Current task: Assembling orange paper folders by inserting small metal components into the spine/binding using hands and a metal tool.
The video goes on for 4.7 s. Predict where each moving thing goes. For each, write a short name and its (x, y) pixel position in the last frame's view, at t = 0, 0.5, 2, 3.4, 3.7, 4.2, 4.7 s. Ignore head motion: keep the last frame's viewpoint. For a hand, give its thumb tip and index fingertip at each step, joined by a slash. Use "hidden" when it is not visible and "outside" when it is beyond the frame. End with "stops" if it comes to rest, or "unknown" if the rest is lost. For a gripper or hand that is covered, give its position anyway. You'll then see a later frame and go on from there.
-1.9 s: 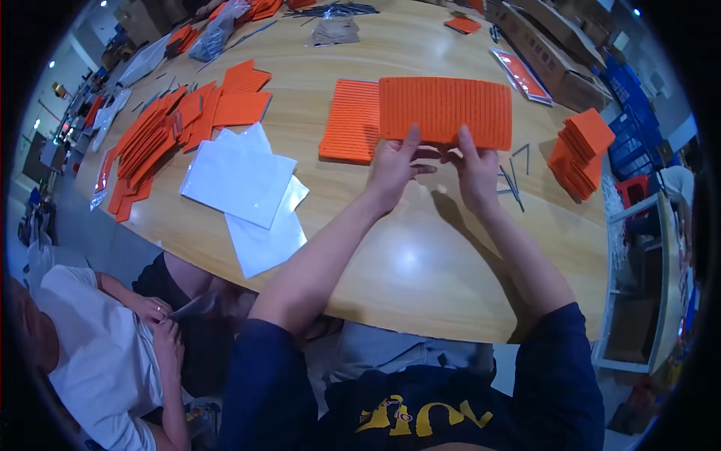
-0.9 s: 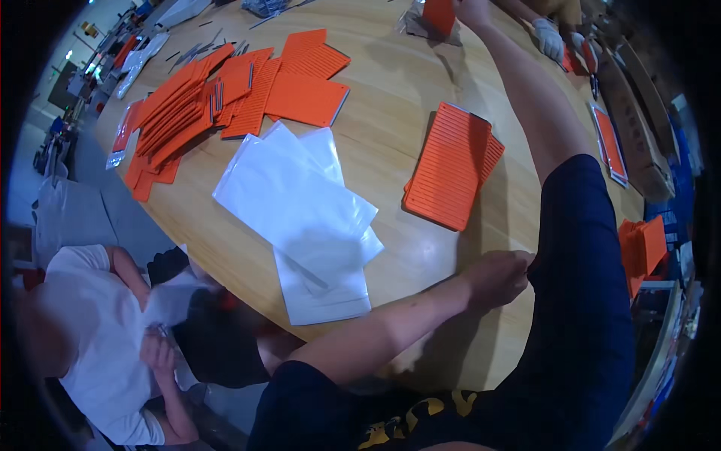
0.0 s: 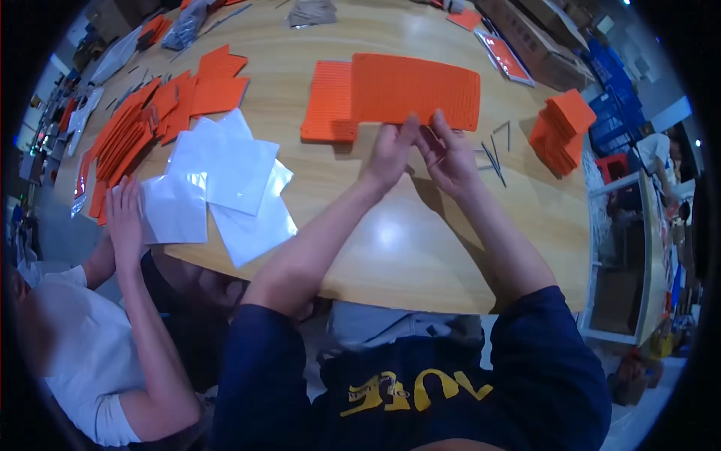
orange ribbed sheet: (415, 90) (383, 124) (420, 179) (431, 197) (434, 203) (431, 217) (433, 217)
thin metal strip: (495, 151) (495, 151) (497, 158) (524, 180) (523, 176) (521, 181) (522, 194)
left hand: (408, 116)/(415, 111) (361, 97)/(375, 96) (422, 136)/(422, 144) (445, 163)/(441, 160) (449, 171)/(444, 168) (453, 192)/(446, 187) (452, 189)/(446, 187)
right hand: (433, 114)/(424, 110) (496, 158)/(498, 144) (499, 156)/(501, 149) (500, 172)/(515, 163) (500, 172)/(513, 160) (508, 176)/(513, 170) (508, 190)/(512, 183)

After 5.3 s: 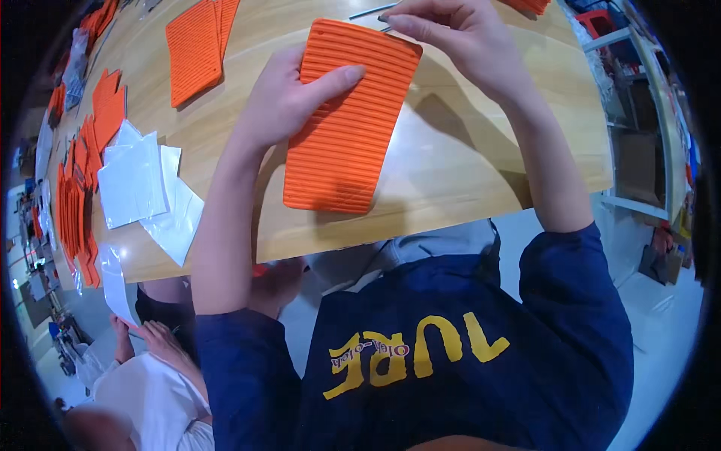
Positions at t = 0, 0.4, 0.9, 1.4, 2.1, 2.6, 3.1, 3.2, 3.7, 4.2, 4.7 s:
orange ribbed sheet: (346, 118) (353, 120) (354, 123) (360, 133) (370, 141) (350, 116) (355, 125) (358, 123) (359, 117) (340, 114) (217, 56)
thin metal strip: (400, 21) (399, 35) (397, 42) (384, 50) (386, 54) (354, 23) (361, 36) (364, 35) (361, 30) (346, 22) hidden
left hand: (358, 74)/(355, 71) (363, 81)/(360, 78) (364, 75)/(361, 82) (372, 73)/(371, 91) (382, 68)/(379, 66) (340, 37)/(332, 15) (350, 51)/(345, 29) (352, 53)/(346, 31) (348, 47)/(339, 27) (327, 33)/(316, 14) (255, 51)/(207, 35)
right hand: (391, 20)/(376, 17) (390, 26)/(377, 28) (385, 35)/(378, 42) (370, 47)/(362, 52) (368, 44)/(360, 43) (371, 36)/(381, 35) (372, 47)/(392, 55) (375, 49)/(394, 58) (371, 43)/(387, 51) (363, 60)/(360, 27) (348, 122)/(331, 61)

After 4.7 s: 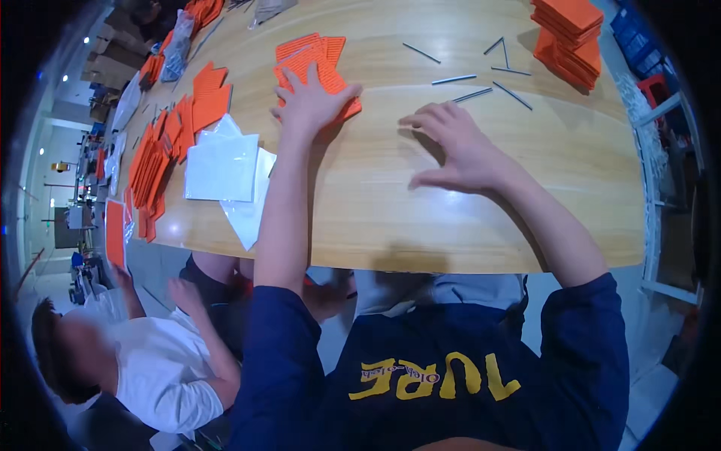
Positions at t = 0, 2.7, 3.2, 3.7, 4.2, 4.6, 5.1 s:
orange ribbed sheet: (321, 90) (296, 86) stops
orange ribbed sheet: hidden outside (376, 57) (397, 55) (397, 15) outside outside
left hand: (349, 92)/(310, 66) (369, 66)/(376, 46) (375, 70)/(376, 61) (378, 63)/(398, 64) (390, 60)/(409, 58) (422, 82)/(428, 72) (419, 79)/(424, 69)
right hand: (416, 170)/(410, 117) (479, 65)/(474, 42) (440, 94)/(441, 64) (436, 95)/(434, 73) outside outside outside

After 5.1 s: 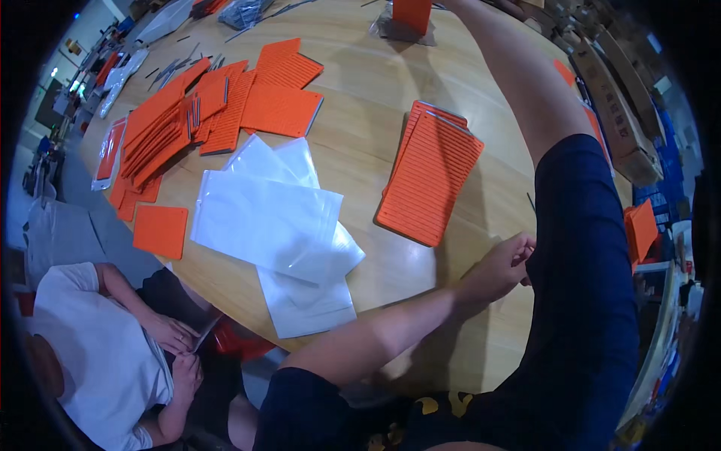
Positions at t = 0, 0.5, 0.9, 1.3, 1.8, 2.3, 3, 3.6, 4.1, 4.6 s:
orange ribbed sheet: (411, 14) (410, 3) (483, 22) (520, 224) (515, 276) (506, 300) (501, 339) stops
thin metal strip: (566, 277) (566, 277) (566, 277) (566, 277) (562, 273) (569, 269) (557, 296) (570, 293) (558, 285) (548, 294)
left hand: (538, 264)/(545, 255) (530, 259)/(535, 255) (527, 256)/(531, 241) (520, 228)/(515, 201) (526, 259)/(525, 247) (524, 272)/(523, 267) (527, 320)/(516, 316) stops
right hand: outside outside (532, 47)/(522, 44) (545, 268)/(534, 254) (565, 276)/(569, 265) (571, 285)/(571, 275) (560, 310)/(562, 302) (581, 295)/(575, 282) (574, 295)/(568, 287) (567, 300)/(559, 291)

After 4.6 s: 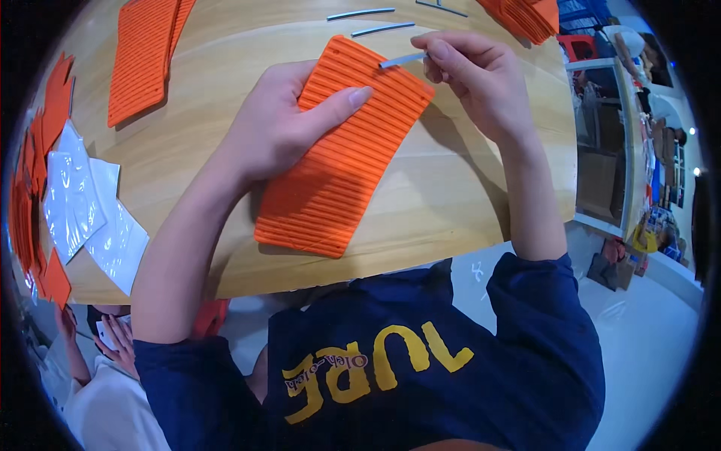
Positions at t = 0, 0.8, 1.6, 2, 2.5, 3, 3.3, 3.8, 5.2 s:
orange ribbed sheet: (338, 148) (337, 150) (338, 160) (340, 162) (344, 171) (341, 176) (344, 156) (337, 165) (317, 165)
thin metal strip: (410, 59) (400, 53) (393, 69) (389, 68) (383, 71) (371, 69) (355, 46) hidden (295, 64)
left hand: (365, 97)/(360, 108) (363, 99)/(358, 104) (370, 114)/(365, 117) (371, 115)/(367, 119) (372, 116)/(369, 123) (375, 91)/(375, 77) (352, 66)/(345, 43) (371, 73)/(354, 54) (305, 148)/(288, 107)
right hand: (438, 44)/(418, 40) (424, 63)/(410, 54) (406, 77)/(394, 71) (399, 75)/(387, 66) (386, 75)/(375, 62) (376, 62)/(367, 44) (374, 68)/(384, 57) (390, 75)/(399, 80) (321, 88)/(313, 56)

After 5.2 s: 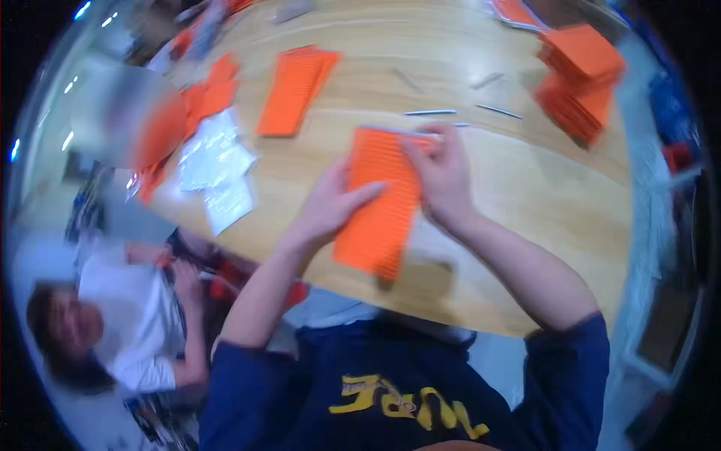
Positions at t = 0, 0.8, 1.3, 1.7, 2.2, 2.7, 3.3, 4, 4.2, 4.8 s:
orange ribbed sheet: (381, 201) (293, 82) (310, 84) stops
orange ribbed sheet: (582, 52) (582, 52) (606, 64) (617, 73) (490, 94) (458, 30) outside outside outside (414, 117)
thin metal strip: (400, 132) (352, 70) (326, 41) stops
left hand: (381, 189)/(383, 159) (308, 86)/(291, 63) (397, 117)/(411, 94) (393, 113)/(401, 82) (388, 101)/(397, 78) (377, 81)/(383, 81) (408, 113)/(423, 123) (395, 119)/(404, 90) (401, 120)/(412, 88) (327, 77)/(375, 74)
right hand: (406, 152)/(410, 129) (382, 210)/(382, 191) (594, 62)/(609, 61) (628, 71)/(629, 75) (541, 94)/(524, 87) outside/(421, 2) outside outside outside (410, 126)/(379, 117)

